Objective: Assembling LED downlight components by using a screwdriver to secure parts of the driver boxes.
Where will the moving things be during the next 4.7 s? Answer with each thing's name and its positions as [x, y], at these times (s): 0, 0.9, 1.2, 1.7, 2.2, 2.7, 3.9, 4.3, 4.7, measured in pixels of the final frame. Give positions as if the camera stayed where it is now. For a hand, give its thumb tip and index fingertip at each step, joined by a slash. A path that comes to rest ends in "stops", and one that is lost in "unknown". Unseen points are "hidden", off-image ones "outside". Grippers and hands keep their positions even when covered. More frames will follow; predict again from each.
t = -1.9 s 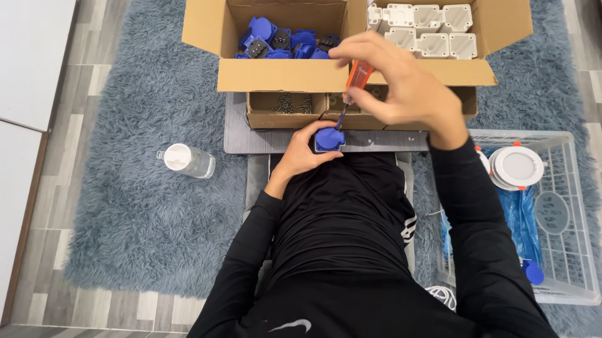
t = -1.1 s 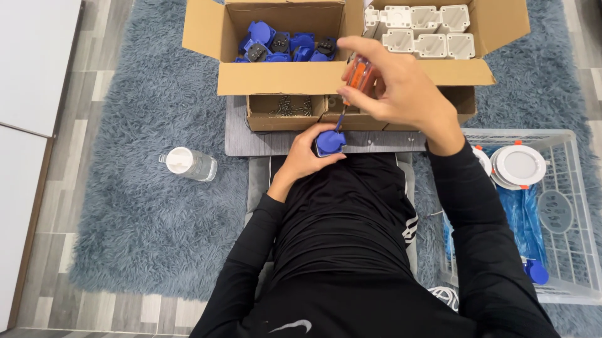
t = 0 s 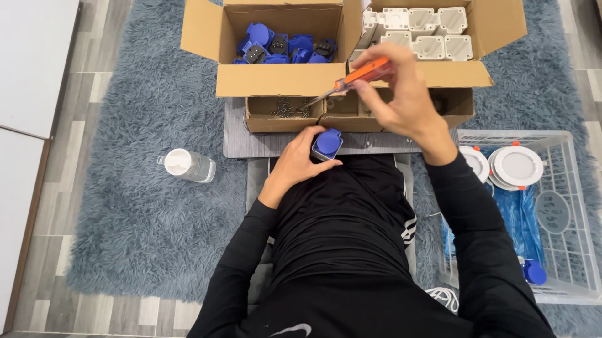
orange-handled screwdriver: [350, 80] [342, 90] [359, 82] [368, 82] [383, 83] [399, 91] [361, 88] [364, 85] [367, 85]
small metal screw: hidden hidden [286, 107] [285, 109] [288, 111] [311, 130] hidden hidden hidden
left hand: [339, 164]/[325, 132] [296, 113]/[286, 98] [291, 111]/[288, 104] [289, 110]/[288, 106] [293, 112]/[290, 110] [316, 136]/[310, 128] [344, 157]/[331, 138] [343, 153]/[330, 137] [341, 152]/[329, 136]
right hand: [357, 81]/[369, 52] [350, 93]/[361, 70] [372, 82]/[391, 60] [384, 80]/[406, 59] [404, 82]/[426, 60] [417, 91]/[445, 61] [366, 89]/[356, 54] [343, 90]/[352, 46] [361, 96]/[349, 56]

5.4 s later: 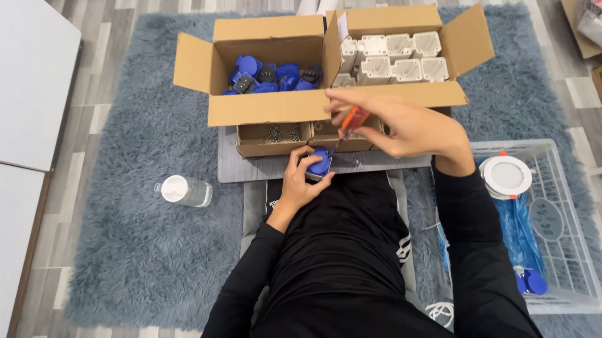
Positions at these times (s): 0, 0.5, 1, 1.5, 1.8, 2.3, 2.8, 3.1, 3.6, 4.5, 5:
right hand: [355, 130]/[322, 92] [324, 123]/[327, 85] [333, 129]/[323, 85] [348, 134]/[317, 100] [327, 134]/[318, 98] [340, 131]/[314, 99] [326, 136]/[312, 98] [342, 138]/[319, 111] [337, 143]/[315, 106] [341, 133]/[316, 96] [322, 130]/[321, 94]

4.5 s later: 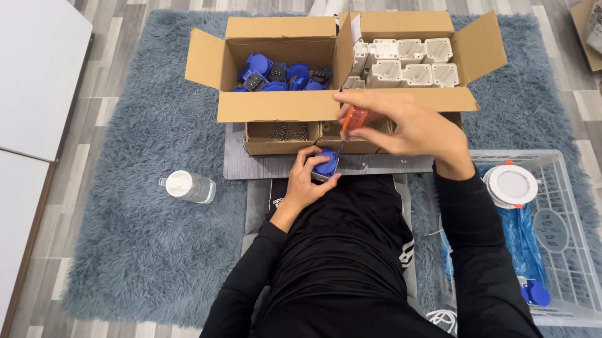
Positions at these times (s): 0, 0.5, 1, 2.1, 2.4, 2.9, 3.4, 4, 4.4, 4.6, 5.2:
orange-handled screwdriver: [351, 124] [352, 123] [355, 120] [370, 115] [342, 116] [332, 122] [362, 115] [374, 112] [377, 113] [378, 114] [399, 119]
small metal screw: hidden hidden hidden hidden hidden hidden [286, 130] [292, 127] [287, 125] [285, 128] [299, 143]
left hand: [339, 175]/[327, 159] [339, 176]/[328, 159] [340, 175]/[328, 159] [339, 177]/[327, 159] [339, 175]/[328, 160] [329, 164]/[315, 146] [293, 136]/[290, 122] [287, 130]/[290, 128] [285, 130]/[284, 127] [283, 131]/[279, 126] [298, 146]/[293, 145]
right hand: [352, 133]/[329, 95] [332, 130]/[334, 93] [337, 126]/[336, 91] [362, 114]/[377, 75] [341, 119]/[359, 93] [326, 127]/[336, 109] [376, 114]/[400, 95] [395, 106]/[420, 91] [402, 105]/[427, 92] [402, 108]/[428, 95] [415, 121]/[448, 97]

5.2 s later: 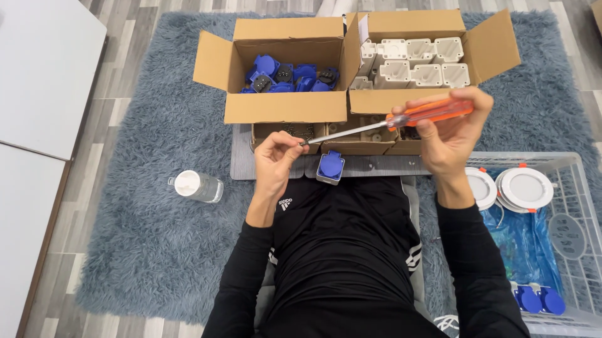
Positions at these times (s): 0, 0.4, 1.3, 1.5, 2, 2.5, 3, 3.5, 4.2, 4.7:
orange-handled screwdriver: [403, 119] [374, 143] [290, 147] [295, 144] [304, 145] [308, 148] [314, 151] [318, 153] stops
left hand: [301, 146]/[297, 145] [338, 177]/[329, 149] [294, 153]/[267, 127] [300, 150]/[273, 123] [317, 145]/[300, 127] [321, 149]/[313, 124] [326, 157]/[321, 128] [328, 159]/[324, 130] [325, 156]/[326, 129] [323, 155]/[327, 131]
right hand: [419, 122]/[454, 98] [369, 145]/[405, 102] [336, 172]/[342, 158] [331, 175]/[335, 162] [328, 178]/[331, 165] stops

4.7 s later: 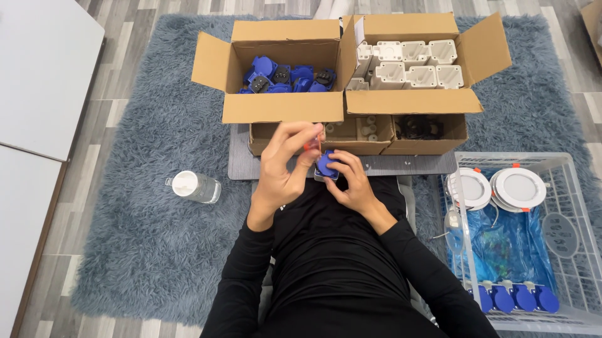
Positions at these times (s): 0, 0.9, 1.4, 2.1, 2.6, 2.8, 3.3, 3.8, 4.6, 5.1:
left hand: [318, 151]/[321, 127] [327, 154]/[318, 125] [326, 155]/[318, 127] [307, 148]/[323, 128] [318, 155]/[322, 130] [319, 151]/[319, 127] [315, 151]/[323, 126] [314, 153]/[324, 128] [310, 150]/[318, 122] [328, 160]/[320, 128]

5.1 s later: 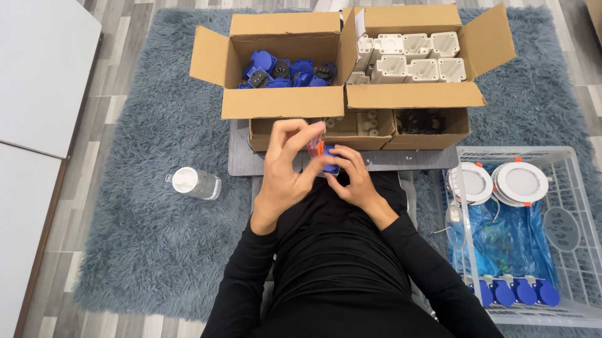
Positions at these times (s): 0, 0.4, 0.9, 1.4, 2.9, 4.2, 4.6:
orange-handled screwdriver: [317, 147] [317, 145] [318, 145] [242, 126] [239, 138] [266, 151] [268, 148]
left hand: [329, 156]/[321, 123] [325, 152]/[319, 121] [325, 156]/[322, 119] [253, 129]/[200, 112] [249, 136]/[183, 125] [280, 157]/[205, 131] [285, 153]/[209, 131]
right hand: [325, 173]/[328, 160] [325, 173]/[328, 160] [324, 173]/[327, 160] [325, 171]/[328, 159] [329, 168]/[331, 154] [345, 161]/[347, 157] [351, 159]/[357, 154]

